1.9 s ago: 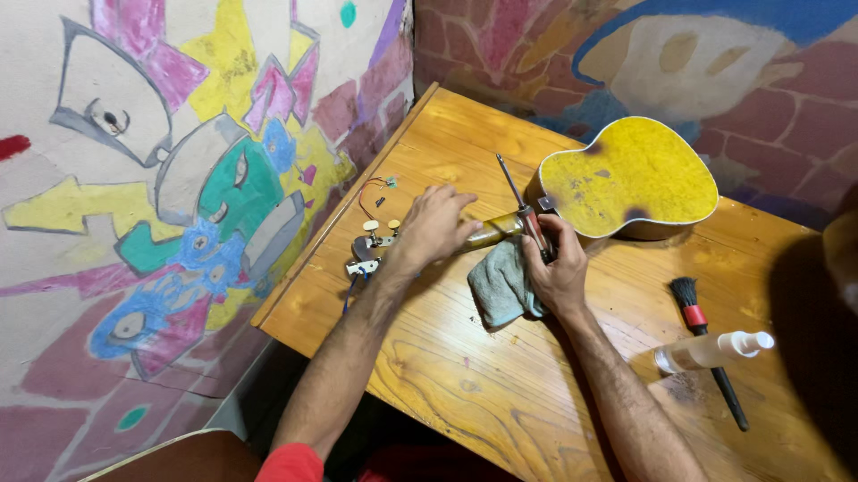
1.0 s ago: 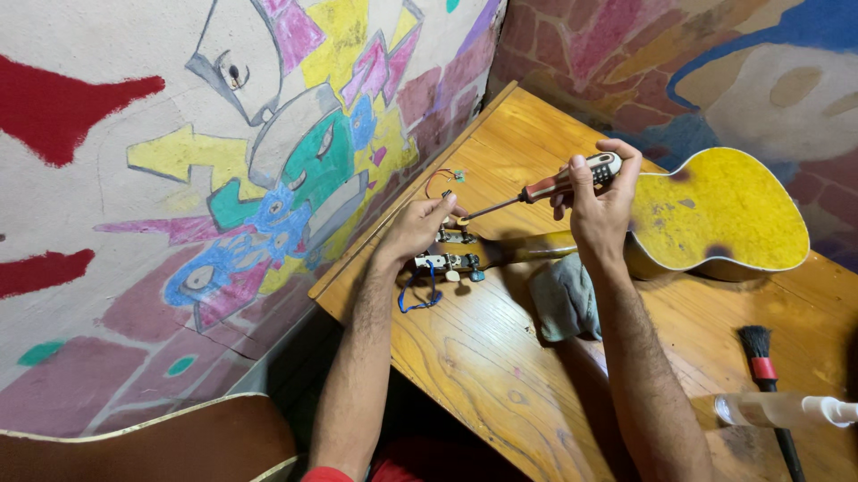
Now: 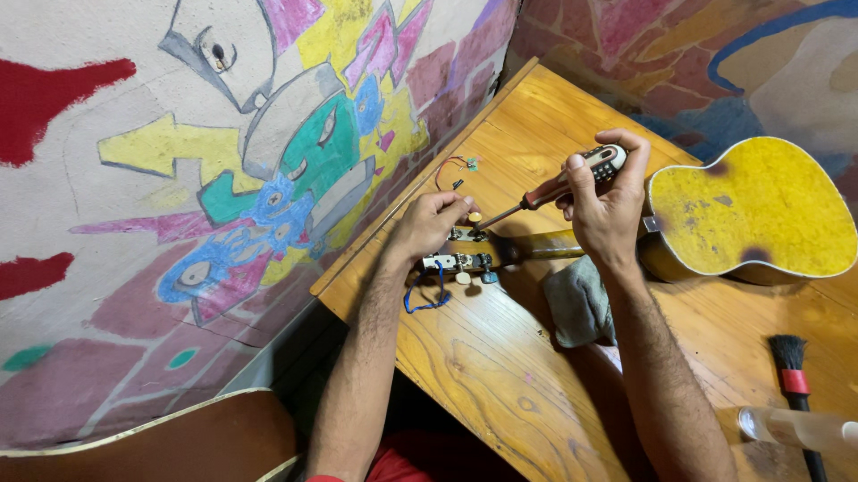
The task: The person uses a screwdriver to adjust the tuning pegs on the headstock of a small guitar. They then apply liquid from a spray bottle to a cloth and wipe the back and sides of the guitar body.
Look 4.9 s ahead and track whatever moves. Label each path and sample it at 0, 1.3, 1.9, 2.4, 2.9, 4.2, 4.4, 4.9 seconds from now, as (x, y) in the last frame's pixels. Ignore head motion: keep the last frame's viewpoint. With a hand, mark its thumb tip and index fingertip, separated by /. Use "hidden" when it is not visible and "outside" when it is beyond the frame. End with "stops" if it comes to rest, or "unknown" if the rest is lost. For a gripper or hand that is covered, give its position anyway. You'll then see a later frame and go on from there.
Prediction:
screwdriver with red and white handle: (555, 187) (546, 200) (558, 186) (540, 195) (543, 196) (527, 188) (526, 193) (522, 178)
left hand: (470, 202)/(477, 210) (469, 199)/(477, 213) (462, 195)/(471, 214) (451, 214)/(453, 233) (456, 225)/(453, 243) (459, 220)/(460, 236) (459, 220)/(457, 236) (453, 212)/(461, 224)
right hand: (576, 158)/(602, 139) (563, 189)/(590, 161) (587, 159)/(608, 142) (563, 166)/(584, 150) (567, 166)/(587, 153) (525, 168)/(549, 141) (528, 182)/(554, 124) (531, 153)/(548, 110)

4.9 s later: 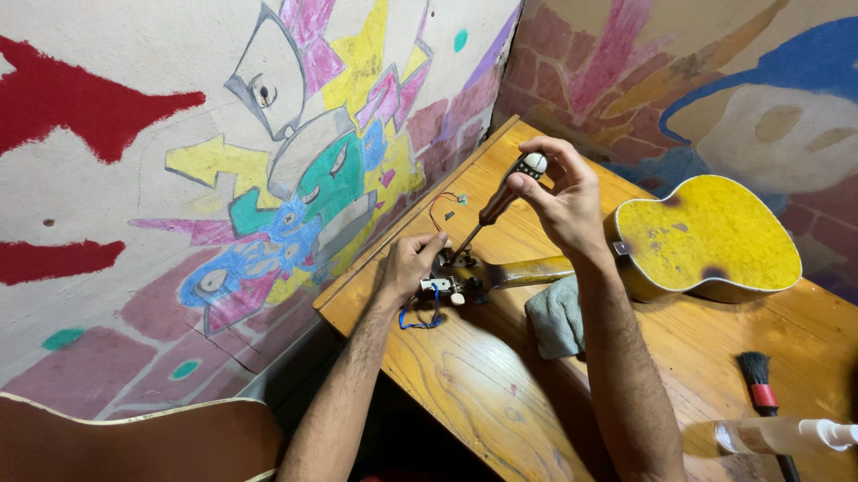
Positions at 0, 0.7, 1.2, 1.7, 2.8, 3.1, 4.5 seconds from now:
left hand: (444, 235)/(451, 248) (440, 233)/(442, 258) (440, 234)/(428, 264) (439, 235)/(449, 249) (440, 233)/(439, 261) (440, 235)/(448, 256) (439, 235)/(445, 256)

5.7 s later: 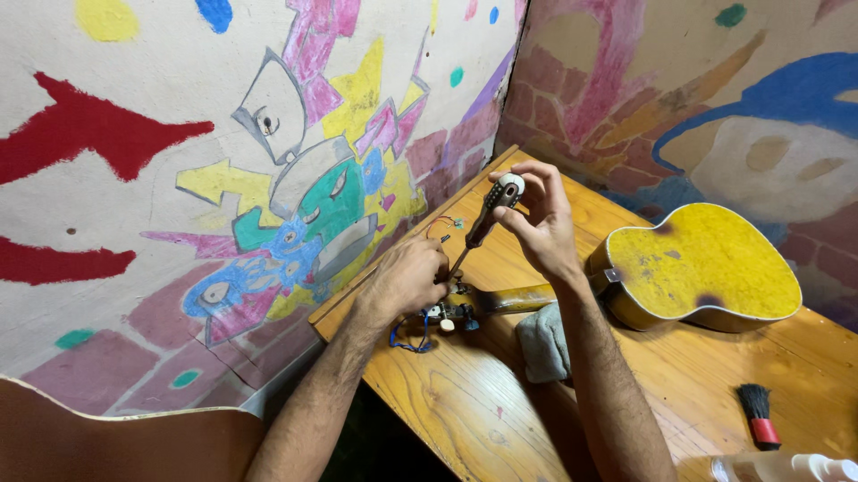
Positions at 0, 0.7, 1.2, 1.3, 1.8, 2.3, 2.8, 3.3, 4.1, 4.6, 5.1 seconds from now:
screwdriver with red and white handle: (484, 222) (478, 228) (478, 224) (477, 226) (486, 220) (493, 220) (496, 215) (493, 213) (473, 191) (475, 191) (480, 192)
small yellow guitar: (660, 269) (655, 265) (662, 259) (661, 259) (669, 260) (684, 272) (683, 271) (672, 264) (652, 247) stops
left hand: (443, 287)/(442, 274) (446, 289)/(441, 273) (446, 286)/(449, 275) (441, 285)/(448, 275) (449, 285)/(443, 270) (450, 283)/(439, 272) (446, 261)/(441, 253) (442, 259)/(437, 250) (443, 250)/(445, 237) (449, 251)/(447, 235) (436, 254)/(446, 239)
right hand: (494, 212)/(514, 172) (480, 212)/(495, 177) (480, 217)/(496, 173) (482, 216)/(496, 174) (488, 212)/(502, 167) (499, 208)/(514, 166) (505, 204)/(525, 166) (499, 208)/(519, 170) (474, 182)/(503, 139) (473, 180)/(496, 136) (486, 183)/(512, 141)

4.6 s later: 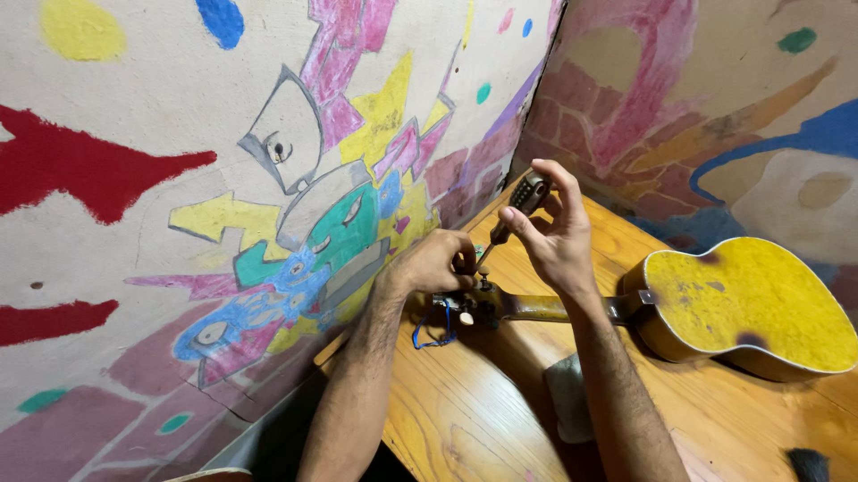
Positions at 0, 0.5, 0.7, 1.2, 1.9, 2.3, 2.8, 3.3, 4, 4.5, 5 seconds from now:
screwdriver with red and white handle: (507, 225) (510, 226) (515, 227) (544, 222) (552, 225) (552, 227) (546, 226) (527, 231) (523, 232) (521, 230) (523, 225)
left hand: (470, 284)/(467, 266) (456, 287)/(466, 271) (456, 288)/(466, 270) (462, 285)/(463, 281) (478, 280)/(467, 274) (481, 276)/(472, 255) (474, 264)/(467, 265) (461, 272)/(467, 263) (459, 271)/(465, 261) (460, 275)/(467, 262) (463, 277)/(469, 263)
right hand: (506, 214)/(533, 168) (517, 216)/(547, 173) (522, 208)/(547, 166) (561, 196)/(588, 163) (569, 198)/(598, 166) (566, 202)/(595, 168) (562, 201)/(590, 167) (539, 207)/(566, 175) (543, 220)/(570, 169) (541, 216)/(578, 169) (534, 216)/(564, 169)

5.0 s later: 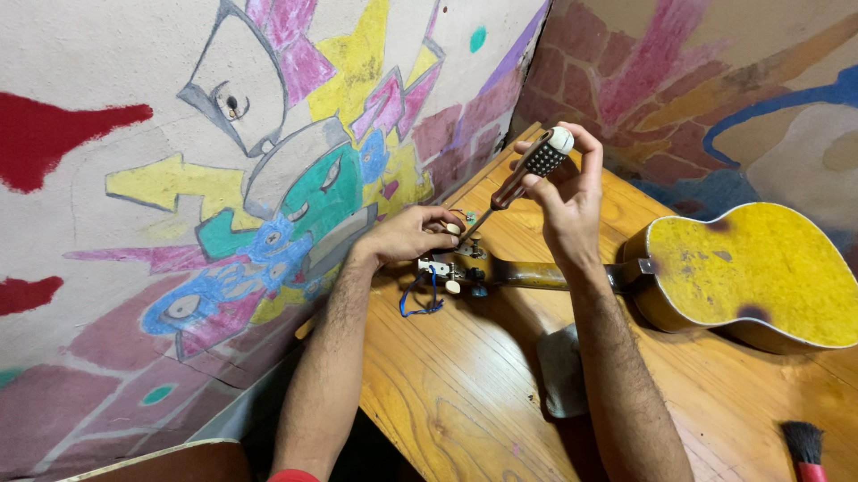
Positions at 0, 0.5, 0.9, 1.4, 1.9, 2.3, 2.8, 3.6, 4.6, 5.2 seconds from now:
screwdriver with red and white handle: (515, 185) (517, 193) (522, 197) (537, 195) (548, 185) (551, 196) (544, 213) (523, 229) (527, 238) (527, 238)
left hand: (456, 242)/(463, 228) (455, 244)/(462, 229) (460, 228)/(461, 228) (455, 246)/(458, 235) (462, 248)/(461, 241) (473, 240)/(467, 233) (466, 227)/(463, 219) (461, 224)/(459, 218) (454, 210)/(453, 207) (450, 217)/(447, 211)
right hand: (526, 174)/(562, 122) (520, 174)/(538, 139) (525, 180)/(537, 151) (557, 190)/(573, 143) (556, 177)/(587, 157) (560, 185)/(590, 166) (555, 198)/(579, 184) (524, 239)/(532, 217) (466, 244)/(467, 232) (463, 251)/(462, 241)

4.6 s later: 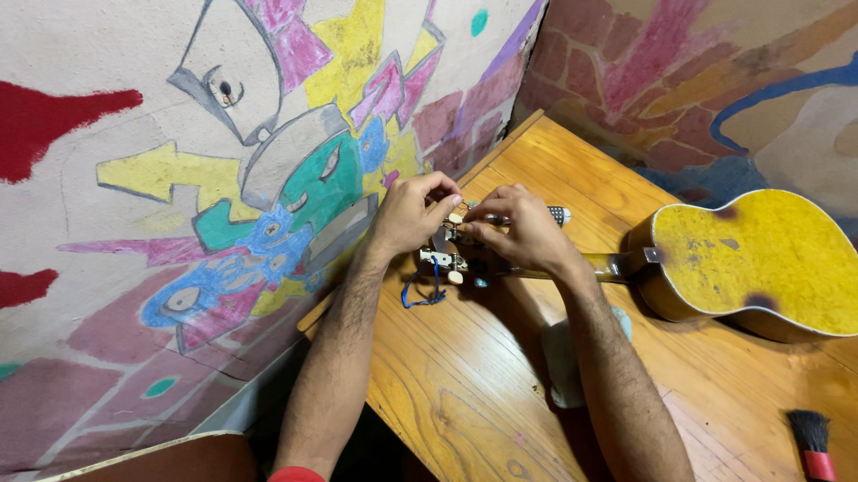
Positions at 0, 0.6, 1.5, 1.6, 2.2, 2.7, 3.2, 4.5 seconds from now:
left hand: (457, 197)/(455, 194) (453, 205)/(449, 199) (454, 205)/(451, 204) (455, 204)/(451, 203) (479, 200)/(478, 194) (435, 236)/(437, 225) (435, 249)/(446, 236) (438, 261)/(446, 249)
right hand: (469, 232)/(470, 220) (466, 239)/(465, 229) (470, 239)/(469, 228) (470, 240)/(469, 229) (488, 202)/(475, 204) (481, 214)/(478, 212) (470, 225)/(469, 221) (464, 227)/(461, 224)

